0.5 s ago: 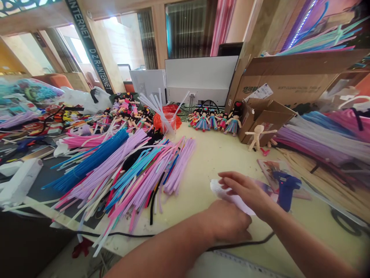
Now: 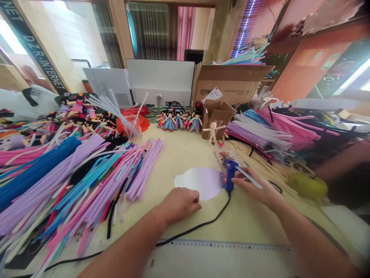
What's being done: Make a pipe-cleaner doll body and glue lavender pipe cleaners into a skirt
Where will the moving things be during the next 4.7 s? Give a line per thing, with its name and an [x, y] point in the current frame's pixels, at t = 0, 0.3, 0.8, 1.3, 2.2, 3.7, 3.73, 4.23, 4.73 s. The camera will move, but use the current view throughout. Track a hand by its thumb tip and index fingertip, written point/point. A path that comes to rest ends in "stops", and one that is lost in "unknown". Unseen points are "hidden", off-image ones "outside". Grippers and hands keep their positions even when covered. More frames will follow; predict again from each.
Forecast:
blue hot glue gun: [230, 173] [234, 170] [241, 165] [252, 161] [242, 164] [244, 165] [244, 165] [244, 169] [239, 170]
single lavender pipe cleaner: hidden hidden hidden hidden hidden [170, 152] [173, 153] [195, 172] [197, 175]
left hand: [198, 206]/[195, 206] [198, 207]/[195, 207] [200, 205]/[196, 208] [200, 201]/[196, 205] [146, 156]/[148, 157] [168, 159]/[168, 155] [173, 160]/[172, 156] [197, 174]/[198, 167] [199, 178]/[199, 168]

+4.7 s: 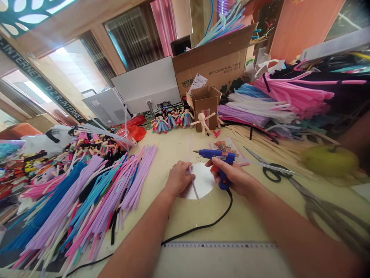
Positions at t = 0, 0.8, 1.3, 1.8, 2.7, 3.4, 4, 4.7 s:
single lavender pipe cleaner: [191, 173] [190, 171] [184, 170] [180, 166] [170, 159] [164, 165] [156, 172] [154, 177]
left hand: [193, 176]/[192, 165] [195, 175]/[190, 169] [186, 170]/[184, 174] [182, 169]/[180, 160] [174, 164]/[177, 168] [164, 162]/[165, 167] [148, 157]/[149, 162] [133, 156]/[137, 160]
right hand: [211, 157]/[208, 165] [215, 155]/[213, 158] [221, 159]/[223, 159] [226, 168]/[228, 164] [185, 191]/[191, 199] [184, 193]/[191, 200] [180, 202]/[186, 209] [182, 204]/[186, 210]

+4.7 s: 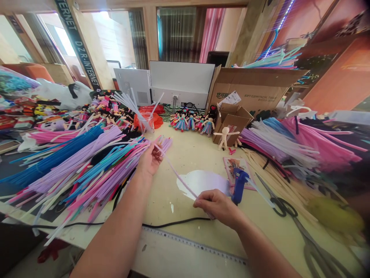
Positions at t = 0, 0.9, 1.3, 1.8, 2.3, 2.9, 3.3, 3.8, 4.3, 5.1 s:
single lavender pipe cleaner: [172, 168] [187, 163] [197, 159] [196, 173] [198, 173] stops
left hand: [156, 141]/[159, 146] [194, 162]/[192, 166] [192, 161]/[192, 161] [197, 180]/[201, 178] [198, 182]/[201, 178] [196, 180]/[199, 176] [154, 158]/[154, 161] [137, 167]/[137, 168] [129, 163]/[129, 162] [133, 156]/[130, 157]
right hand: [194, 203]/[196, 210] [192, 198]/[195, 209] [196, 187]/[201, 203] [196, 189]/[202, 207] [200, 196]/[203, 202] [203, 187]/[207, 198] stops

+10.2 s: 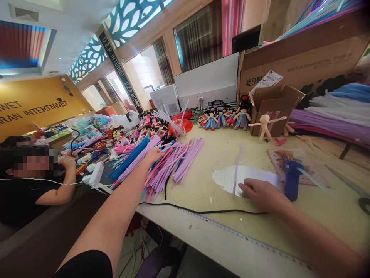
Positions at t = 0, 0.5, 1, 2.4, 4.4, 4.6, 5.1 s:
blue hot glue gun: [293, 177] [293, 177] [293, 177] [293, 177] hidden [297, 176] [302, 167]
single lavender pipe cleaner: hidden hidden hidden hidden [244, 187] [238, 181] [227, 174]

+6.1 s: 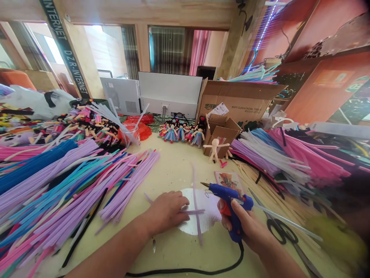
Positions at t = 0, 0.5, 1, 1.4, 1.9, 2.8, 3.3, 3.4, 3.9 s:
blue hot glue gun: [231, 204] [233, 207] [234, 215] [235, 221] [231, 218] [233, 216] [232, 229] [231, 230] [229, 231]
single lavender pipe cleaner: [172, 212] [172, 210] [166, 212] [165, 214] [167, 220] [169, 211] [169, 219] stops
left hand: [185, 217]/[187, 209] [185, 212]/[188, 211] [180, 211]/[184, 214] [175, 217]/[179, 220] [187, 223]/[186, 226] [186, 215]/[187, 220] [191, 222]/[190, 226] [190, 222]/[190, 226] [187, 222]/[188, 225]
right hand: [230, 198]/[222, 210] [227, 204]/[221, 215] [227, 215]/[224, 224] [230, 225]/[224, 231] [226, 220]/[223, 229] [228, 219]/[224, 226] [225, 237]/[227, 245] [224, 238]/[228, 246] [220, 238]/[230, 251]

